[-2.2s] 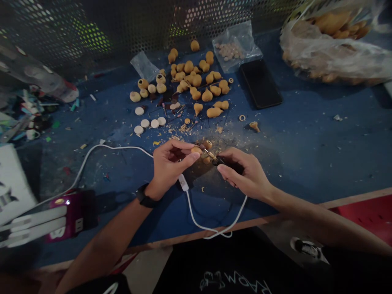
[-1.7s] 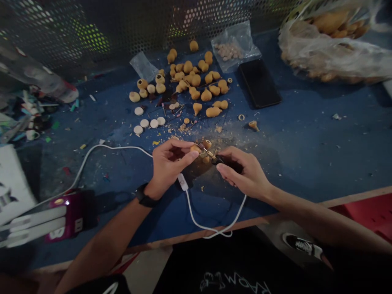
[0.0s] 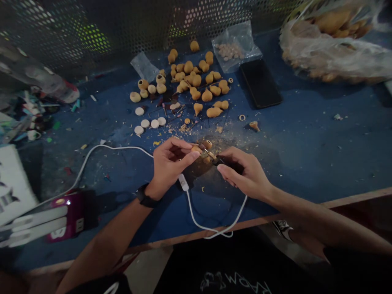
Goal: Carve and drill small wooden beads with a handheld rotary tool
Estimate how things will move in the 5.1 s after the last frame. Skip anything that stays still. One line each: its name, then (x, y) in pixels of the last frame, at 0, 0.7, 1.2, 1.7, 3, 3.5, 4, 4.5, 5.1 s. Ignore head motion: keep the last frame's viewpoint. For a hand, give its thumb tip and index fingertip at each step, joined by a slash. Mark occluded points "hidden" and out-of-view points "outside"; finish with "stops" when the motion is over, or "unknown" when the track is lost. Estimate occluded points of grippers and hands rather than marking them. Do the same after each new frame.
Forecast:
black handheld rotary tool with white cord: (228, 164) (228, 164) (228, 164) (229, 164) (229, 164) (231, 164) (231, 164) (231, 164) (232, 178)
small tan gourd-shaped bead: (196, 151) (196, 151) (196, 151) (195, 149) (196, 150) (196, 149) (197, 150) (197, 150) (184, 141)
left hand: (201, 153)/(188, 150) (201, 153)/(188, 151) (201, 153)/(188, 151) (200, 153)/(189, 147) (200, 155)/(194, 144) (201, 152)/(197, 140) (202, 152)/(198, 143) (202, 152)/(197, 143) (188, 140)/(183, 134)
right hand: (216, 165)/(218, 162) (217, 165)/(217, 162) (216, 165)/(218, 163) (217, 164)/(218, 162) (216, 164)/(217, 162) (217, 165)/(217, 162) (217, 166)/(218, 163) (217, 165)/(217, 163) (218, 169)/(216, 171)

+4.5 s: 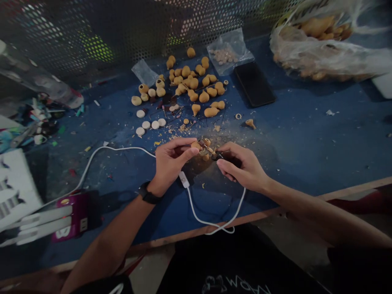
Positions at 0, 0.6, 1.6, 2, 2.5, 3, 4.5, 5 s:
black handheld rotary tool with white cord: (228, 159) (229, 172) (207, 183) (212, 183) (225, 174) (219, 174) (223, 174) (223, 173)
small tan gourd-shaped bead: (195, 146) (183, 138) (185, 139) (183, 140) (195, 154) (196, 162) stops
left hand: (201, 148)/(196, 140) (187, 138)/(183, 133) (188, 140)/(184, 133) (185, 140)/(186, 130) (195, 150)/(199, 150) (194, 146)/(192, 138) (195, 167)/(189, 160) (184, 178)/(186, 179)
right hand: (215, 161)/(216, 159) (216, 164)/(215, 166) (192, 185)/(191, 184) (198, 189)/(192, 185) (214, 153)/(214, 161) (204, 161)/(208, 166) (208, 157)/(209, 166) (209, 157)/(209, 164)

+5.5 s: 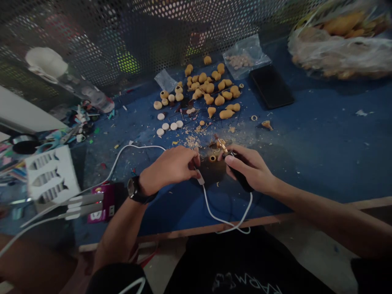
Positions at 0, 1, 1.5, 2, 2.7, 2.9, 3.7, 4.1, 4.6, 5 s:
small tan gourd-shaped bead: (213, 158) (214, 155) (213, 141) (207, 139) (206, 139) (206, 140) (210, 142) (210, 142) (208, 142) (207, 144)
left hand: (199, 176)/(197, 170) (210, 162)/(211, 159) (212, 142)/(212, 135) (208, 143)/(204, 132) (207, 146)/(203, 134) (206, 147)/(201, 139) (206, 145)/(206, 140) (205, 145)/(207, 139) (207, 147)/(203, 141) (207, 149)/(198, 145)
right hand: (223, 156)/(225, 166) (227, 152)/(228, 161) (229, 151)/(229, 159) (225, 153)/(226, 160) (222, 156)/(226, 163) (223, 156)/(227, 163) (214, 168)/(231, 175) (209, 176)/(225, 172) (230, 153)/(230, 163) (224, 158)/(226, 161)

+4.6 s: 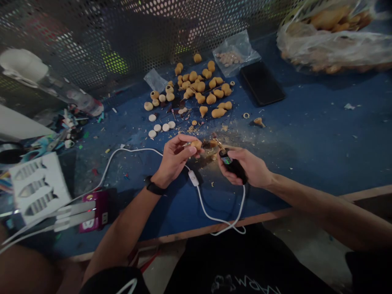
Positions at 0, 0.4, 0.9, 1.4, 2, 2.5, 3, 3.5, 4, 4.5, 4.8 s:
right hand: (222, 153)/(222, 164) (216, 159)/(218, 162) (215, 158)/(219, 162) (216, 156)/(219, 162) (215, 156)/(220, 162) (215, 156)/(220, 162) (215, 157)/(220, 163) (215, 158)/(219, 163) stops

